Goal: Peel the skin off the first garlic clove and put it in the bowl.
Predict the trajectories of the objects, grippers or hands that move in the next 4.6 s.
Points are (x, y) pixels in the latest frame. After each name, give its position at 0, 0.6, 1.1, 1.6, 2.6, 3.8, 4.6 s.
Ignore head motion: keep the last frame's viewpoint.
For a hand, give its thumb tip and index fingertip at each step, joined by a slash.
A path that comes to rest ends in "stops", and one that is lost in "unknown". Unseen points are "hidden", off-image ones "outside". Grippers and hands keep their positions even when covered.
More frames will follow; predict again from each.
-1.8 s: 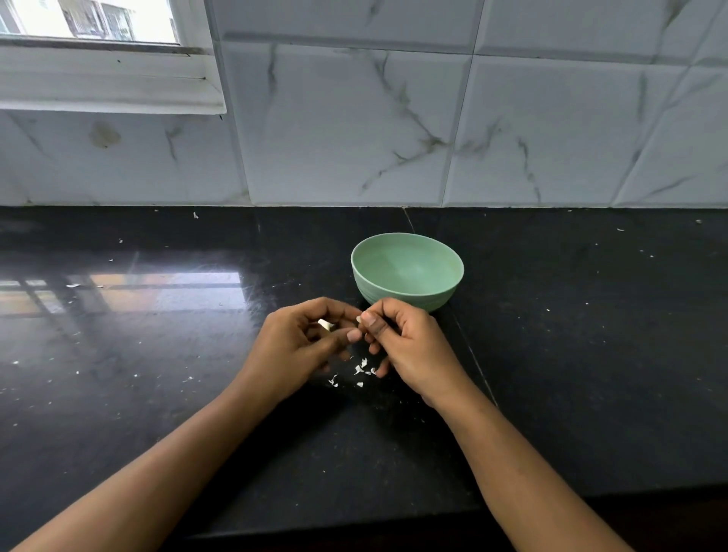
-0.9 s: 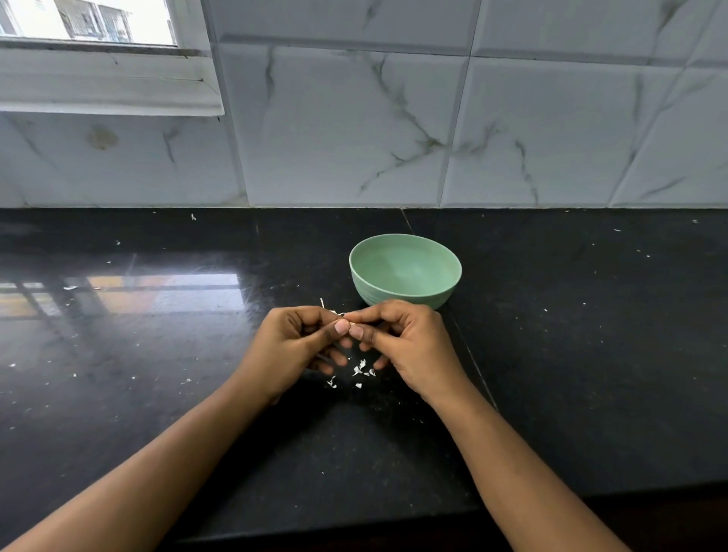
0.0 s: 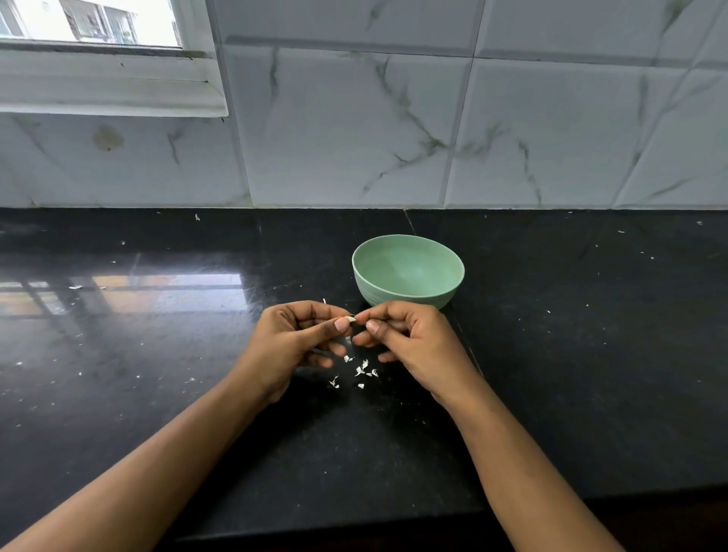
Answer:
small garlic clove: (350, 320) (352, 325) (368, 320) (353, 323) (343, 319) (355, 322) (417, 262)
left hand: (347, 326)/(350, 320) (351, 332)/(353, 322) (359, 333)/(352, 337) (355, 328)/(353, 343) (341, 325)/(348, 319) (333, 299)/(322, 333) (360, 276)/(373, 251)
right hand: (361, 328)/(355, 322) (352, 333)/(346, 315) (362, 325)/(370, 319) (348, 337)/(354, 330) (371, 318)/(355, 301) (357, 323)/(352, 318) (418, 262)/(414, 259)

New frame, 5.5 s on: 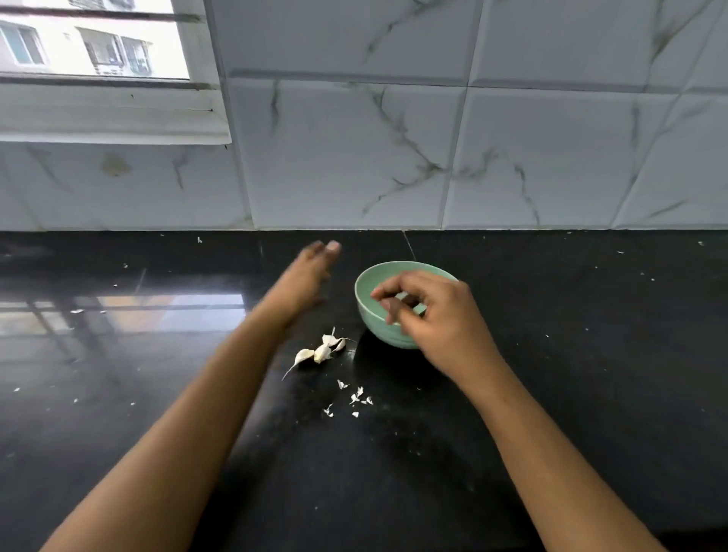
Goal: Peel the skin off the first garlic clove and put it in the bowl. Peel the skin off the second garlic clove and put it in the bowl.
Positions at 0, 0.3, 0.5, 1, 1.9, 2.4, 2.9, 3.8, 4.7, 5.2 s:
long-stemmed garlic clove: (322, 353) (322, 353) (322, 353) (323, 354) (334, 339) (330, 337) (318, 324) (334, 333) (328, 332) (334, 340)
left hand: (337, 246)/(329, 242) (274, 296)/(283, 286) (298, 344)/(305, 326) (325, 367)/(323, 350) (335, 358)/(336, 338) (324, 358)/(335, 335) (317, 343)/(327, 317) (333, 353)/(338, 332) (325, 342)/(336, 331) (327, 349)/(336, 336)
right hand: (384, 301)/(373, 298) (348, 338)/(332, 332) (352, 341)/(328, 335) (354, 356)/(344, 355) (338, 337)/(339, 342) (340, 331)/(341, 338) (358, 363)/(338, 363) (344, 334)/(345, 340) (358, 358)/(344, 361) (354, 321)/(349, 322)

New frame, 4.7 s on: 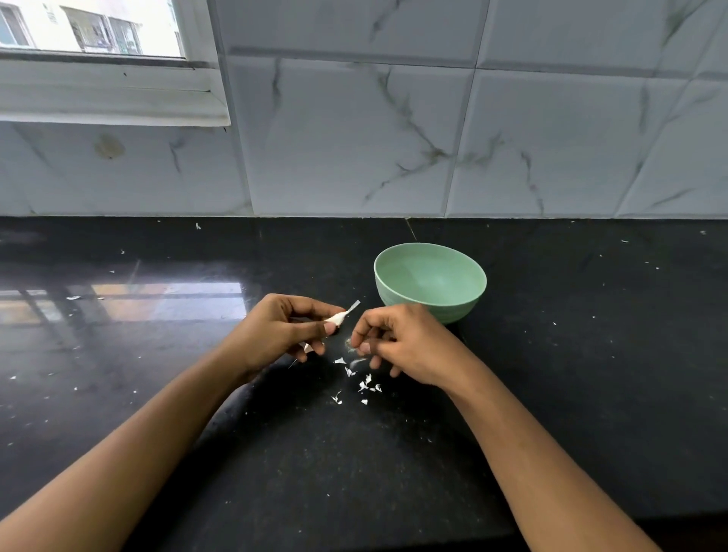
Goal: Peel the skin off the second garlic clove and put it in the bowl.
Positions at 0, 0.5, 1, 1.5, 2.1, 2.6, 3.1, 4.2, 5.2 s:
long-stemmed garlic clove: (337, 319) (344, 326) (343, 305) (345, 310) (351, 322) (355, 317) (350, 303) (341, 317) (347, 315)
left hand: (334, 328)/(345, 317) (336, 336)/(346, 323) (346, 322)/(346, 299) (345, 319)/(353, 295) (358, 325)/(358, 314) (355, 329)/(357, 306) (362, 319)/(358, 292) (337, 317)/(357, 312) (339, 316)/(351, 315)
right hand: (368, 344)/(354, 347) (364, 307)/(359, 308) (353, 312)/(355, 304) (351, 307)/(350, 309) (356, 322)/(360, 327) (359, 317)/(362, 322) (363, 303)/(364, 312) (368, 333)/(366, 328) (360, 310)/(363, 315)

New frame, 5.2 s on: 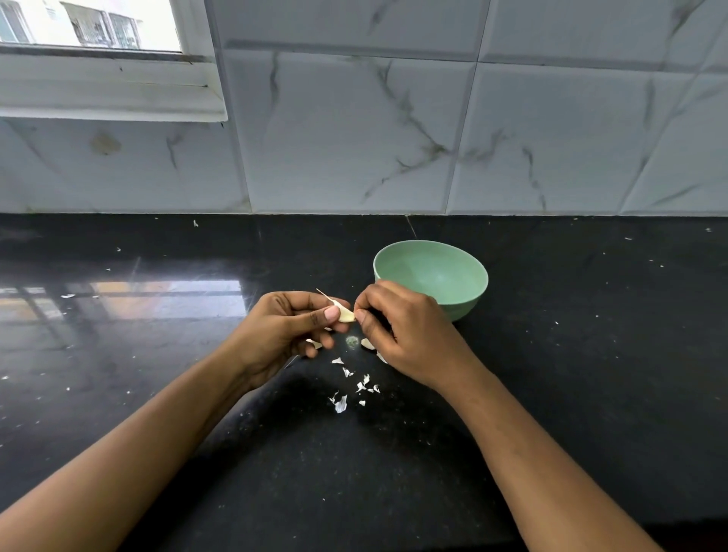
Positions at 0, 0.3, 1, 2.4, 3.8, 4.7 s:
long-stemmed garlic clove: (345, 314) (347, 318) (345, 317) (338, 310) (331, 298) (344, 314)
left hand: (337, 316)/(349, 315) (342, 322)/(351, 322) (340, 321)/(349, 322) (341, 315)/(340, 301) (322, 301)/(326, 290) (337, 315)/(340, 306)
right hand: (358, 309)/(361, 314) (357, 312)/(361, 317) (351, 310)/(355, 317) (360, 337)/(354, 340) (326, 471)/(302, 438) (363, 314)/(353, 306)

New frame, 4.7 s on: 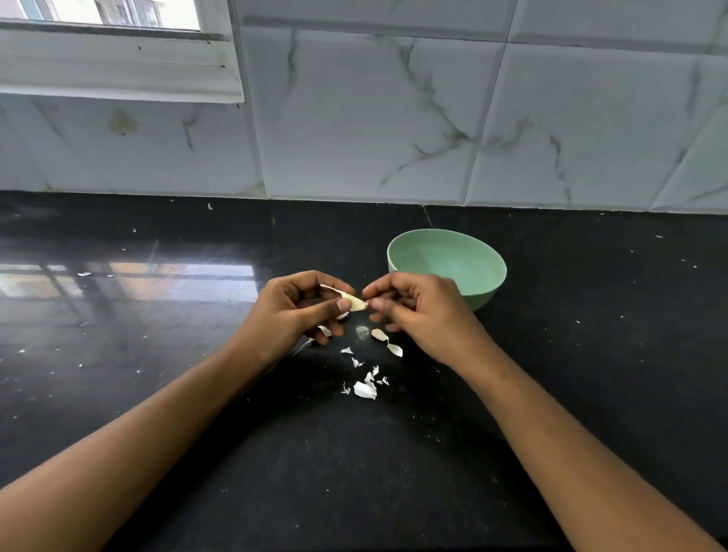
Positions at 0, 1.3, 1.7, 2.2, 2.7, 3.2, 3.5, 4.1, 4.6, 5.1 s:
long-stemmed garlic clove: (355, 303) (338, 288) (323, 273) (341, 294) (350, 297) (356, 297) (356, 298) (356, 308) (340, 290) (344, 296)
left hand: (348, 304)/(351, 295) (330, 288)/(334, 281) (316, 275)/(320, 265) (334, 295)/(339, 284) (345, 306)/(349, 287) (353, 304)/(349, 290) (352, 301)/(351, 293) (352, 306)/(363, 300) (333, 290)/(342, 278) (337, 301)/(343, 289)
right hand: (374, 303)/(364, 295) (369, 339)/(369, 333) (356, 301)/(347, 292) (374, 291)/(362, 287) (363, 302)/(361, 308) (359, 305)/(371, 309) (357, 307)/(371, 311) (373, 296)/(380, 301) (373, 327)/(375, 326) (364, 323)/(369, 319)

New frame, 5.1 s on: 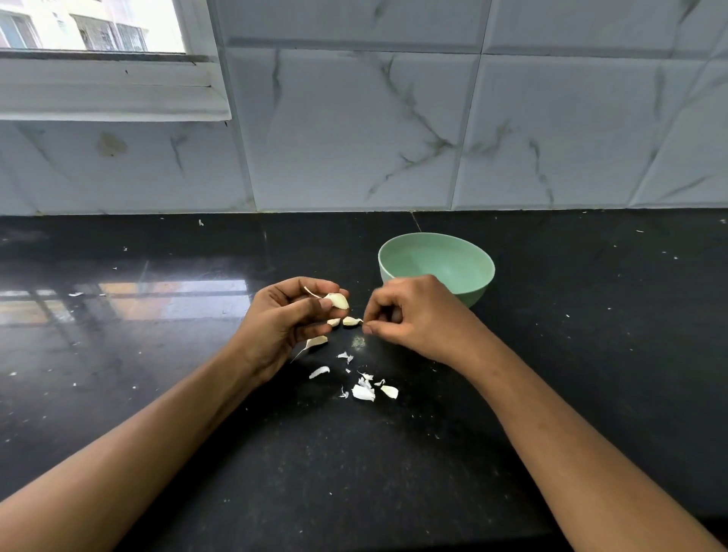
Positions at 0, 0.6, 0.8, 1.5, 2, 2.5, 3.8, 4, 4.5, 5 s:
long-stemmed garlic clove: (338, 300) (343, 294) (343, 293) (351, 301) (347, 300) (344, 300) (352, 299) (349, 292) (348, 292) (357, 298)
left hand: (331, 306)/(337, 294) (339, 307)/(342, 288) (338, 309)/(342, 288) (344, 316)/(352, 294) (344, 310)/(348, 288) (345, 317)/(347, 292) (347, 314)/(353, 291) (345, 308)/(346, 284) (344, 303)/(345, 287) (354, 308)/(358, 302)
right hand: (358, 327)/(364, 322) (354, 293)/(353, 291) (359, 288)/(360, 292) (367, 286)/(369, 289) (373, 296)/(376, 299) (377, 316)/(367, 319) (364, 295)/(364, 296) (366, 286)/(363, 288) (359, 294)/(356, 286) (364, 289)/(367, 292)

